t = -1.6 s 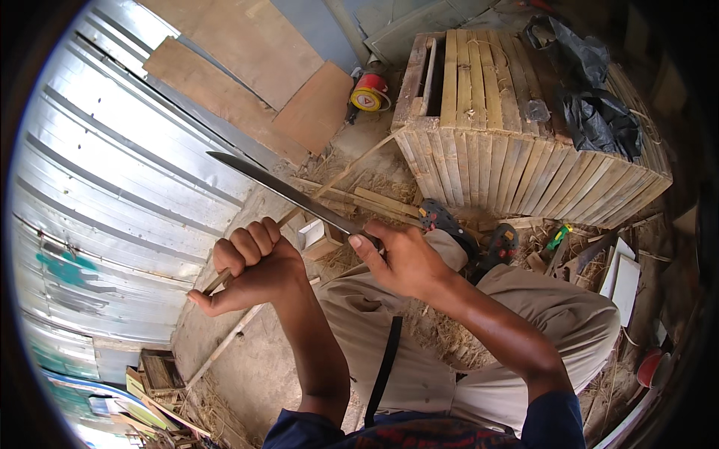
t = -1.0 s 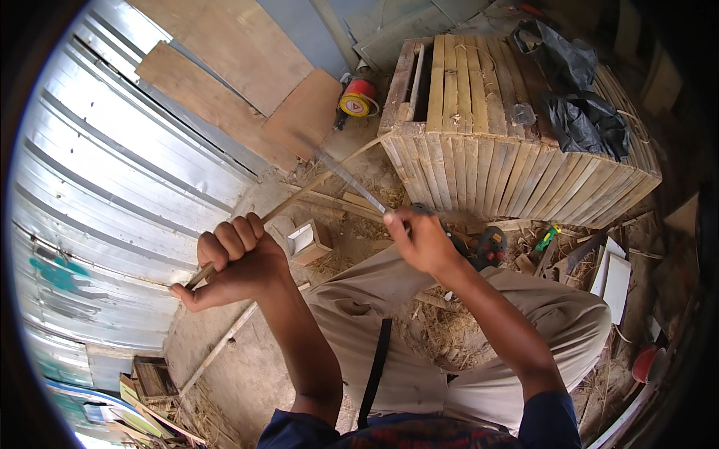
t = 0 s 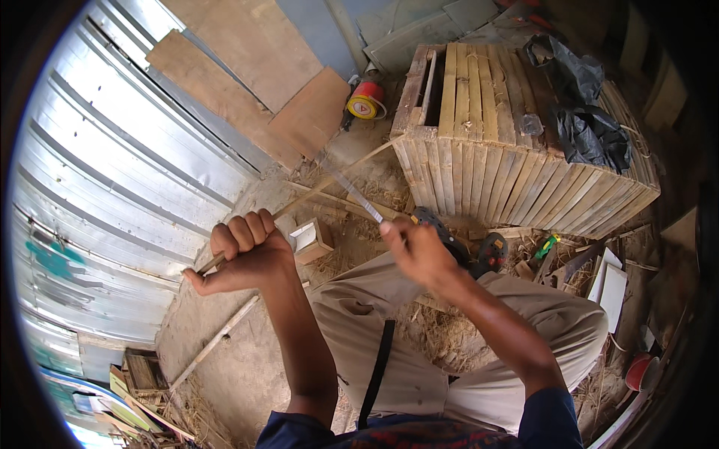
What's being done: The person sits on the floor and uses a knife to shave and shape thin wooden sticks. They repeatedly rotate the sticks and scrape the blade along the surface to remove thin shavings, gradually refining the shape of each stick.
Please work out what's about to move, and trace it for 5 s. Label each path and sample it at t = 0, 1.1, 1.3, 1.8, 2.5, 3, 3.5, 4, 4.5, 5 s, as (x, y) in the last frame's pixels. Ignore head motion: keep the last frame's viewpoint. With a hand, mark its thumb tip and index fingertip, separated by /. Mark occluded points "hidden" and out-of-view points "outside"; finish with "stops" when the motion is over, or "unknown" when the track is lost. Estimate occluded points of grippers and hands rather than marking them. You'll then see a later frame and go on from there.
long knife with wooden handle: (364, 203) (402, 195) (406, 199) (391, 196) (407, 180) (404, 197) (370, 215) (357, 226) (348, 222) (402, 199)
thin wooden stick: (290, 205) (293, 204) (293, 201) (296, 191) (295, 192) (298, 197) stops
left hand: (181, 272)/(231, 257) (181, 270)/(228, 259) (178, 268)/(227, 256) (169, 257)/(220, 248) (175, 251)/(222, 246) (179, 269)/(228, 252) (182, 269)/(228, 254) (183, 267)/(231, 253) (184, 265)/(227, 253) (185, 270)/(235, 254)
right hand: (384, 230)/(390, 238) (403, 225)/(408, 237) (407, 219)/(413, 230) (413, 209)/(417, 224) (422, 201)/(425, 215) (395, 220)/(399, 232) (389, 234)/(395, 245) (393, 237)/(402, 253) (392, 241)/(399, 250) (417, 223)/(424, 238)

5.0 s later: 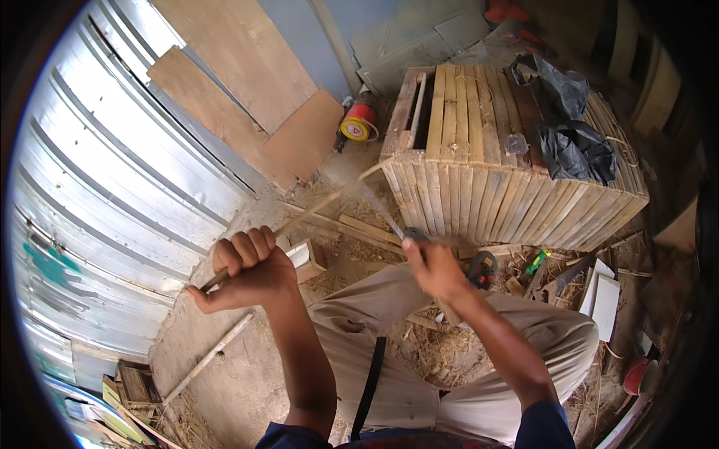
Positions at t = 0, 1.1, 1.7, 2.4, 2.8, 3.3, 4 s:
long knife with wooden handle: (390, 221) (493, 244) (447, 283) (513, 227) (587, 211) (501, 258) (463, 284)
thin wooden stick: (290, 224) (432, 294) (435, 270) (505, 244) (461, 230) (463, 218) (496, 206)
left hand: (184, 285)/(231, 271) (397, 253)/(405, 241) (433, 243)/(434, 240) (455, 316)/(463, 332) (456, 286)/(468, 284) (452, 273)/(459, 262) (464, 281)/(468, 257)
right hand: (404, 243)/(412, 258) (473, 284)/(484, 273) (434, 318)/(451, 289) (504, 275)/(521, 249) (596, 269)/(606, 232) (517, 292)/(523, 281) (505, 294)/(504, 277)

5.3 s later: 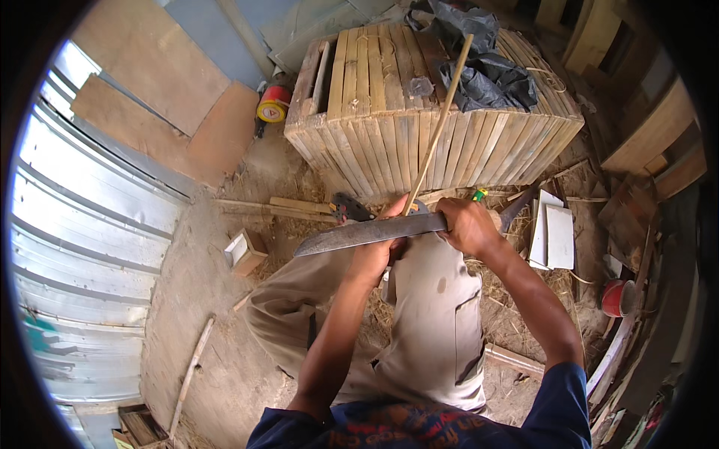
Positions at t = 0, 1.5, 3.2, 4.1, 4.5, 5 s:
long knife with wooden handle: (395, 228) (409, 217) (415, 216) (405, 220) (389, 227) (401, 223)
thin wooden stick: (427, 161) (415, 188) (412, 203) (394, 238) (405, 172) (406, 192)
left hand: (403, 218)/(409, 197) (383, 261)/(389, 242) (386, 280)/(395, 256) (367, 314)/(375, 294) (386, 234)/(394, 221) (384, 272)/(388, 255)
right hand: (442, 228)/(444, 214) (456, 225)/(459, 219) (461, 228)/(463, 220) (445, 238)/(445, 228) (441, 228)/(439, 218) (449, 230)/(451, 219)

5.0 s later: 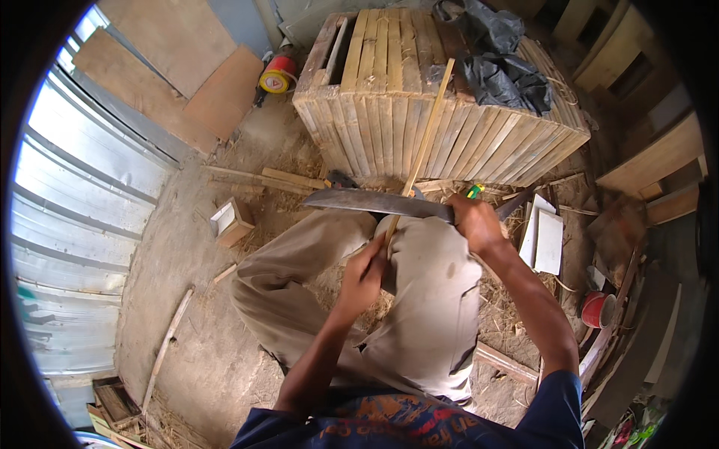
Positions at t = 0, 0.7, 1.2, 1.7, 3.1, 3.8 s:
long knife with wooden handle: (402, 205) (421, 197) (417, 202) (482, 133) (433, 125) (408, 203)
thin wooden stick: (413, 174) (405, 225) (427, 172) (322, 184) (405, 228) (388, 203)
left hand: (383, 253)/(387, 236) (367, 304)/(376, 289) (395, 247)/(401, 224) (342, 245)/(352, 231) (389, 249)/(402, 252) (383, 209)/(395, 213)
right hand: (450, 218)/(453, 208) (467, 223)/(465, 216) (465, 222)/(465, 212) (468, 195)/(468, 193) (427, 163)/(434, 171) (444, 225)/(454, 217)

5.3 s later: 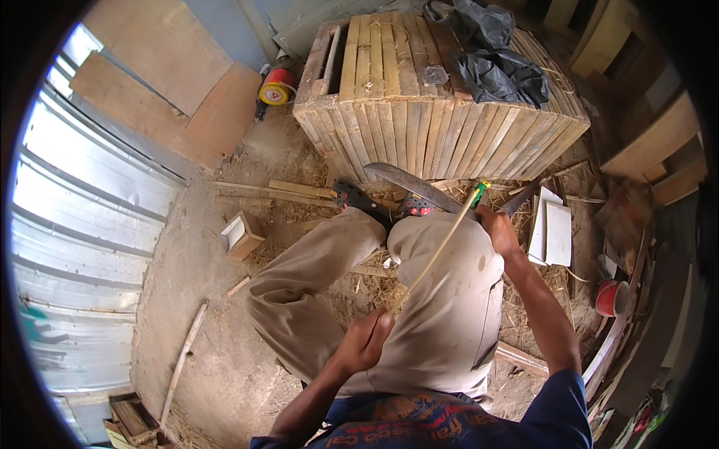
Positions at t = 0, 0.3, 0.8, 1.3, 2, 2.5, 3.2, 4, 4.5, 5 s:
long knife with wooden handle: (436, 196) (454, 154) (482, 138) (395, 206) (424, 200) (432, 194) (389, 210) (409, 200) (413, 202) (397, 206)
thin wooden stick: (427, 269) (374, 227) (371, 227) (392, 221) (388, 255) (365, 291) (393, 222) (373, 235) (383, 263) (372, 227)
left hand: (383, 311)/(384, 326) (371, 236)/(385, 248) (366, 227)/(380, 215) (390, 209)/(402, 196) (373, 284)/(386, 267) (344, 314)/(361, 306) (390, 211)/(396, 212) (371, 239)/(383, 246) (375, 281)/(371, 285) (368, 229)/(374, 209)
right hand: (478, 222)/(473, 214) (466, 200)/(478, 185) (481, 184)/(492, 169) (444, 223)/(447, 204) (465, 219)/(471, 204) (482, 216)/(490, 205) (452, 223)/(445, 203) (456, 224)/(460, 209) (458, 228)/(460, 216) (450, 223)/(450, 206)

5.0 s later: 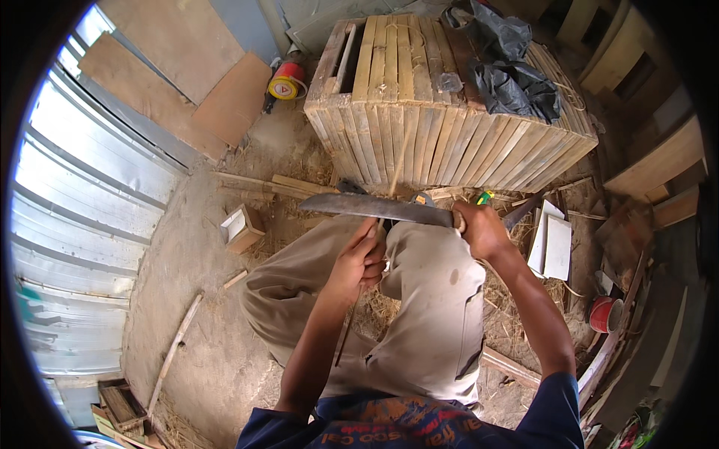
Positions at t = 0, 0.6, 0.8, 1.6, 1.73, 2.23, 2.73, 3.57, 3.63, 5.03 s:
long knife with wooden handle: (402, 211) (436, 199) (448, 191) (449, 195) (448, 182) (500, 135) (461, 160) (303, 83) (299, 86) (356, 86)
thin wooden stick: (377, 230) (376, 300) (353, 296) (377, 278) (365, 244) (364, 224) (356, 228) (270, 263) (268, 265) (214, 85)
left hand: (373, 233)/(380, 212) (364, 311)/(376, 290) (338, 314)/(354, 302) (366, 301)/(365, 324) (356, 265)/(360, 293) (353, 228)/(365, 259) (354, 230)/(371, 224) (267, 279)/(254, 238) (256, 273)/(246, 234) (167, 93)/(221, 101)
right hand: (454, 231)/(455, 214) (469, 236)/(473, 226) (471, 237)/(477, 229) (476, 235)/(480, 222) (473, 231)/(478, 218) (495, 192)/(499, 191) (463, 190)/(467, 192) (304, 117)/(313, 124) (303, 125)/(312, 131) (361, 98)/(365, 126)

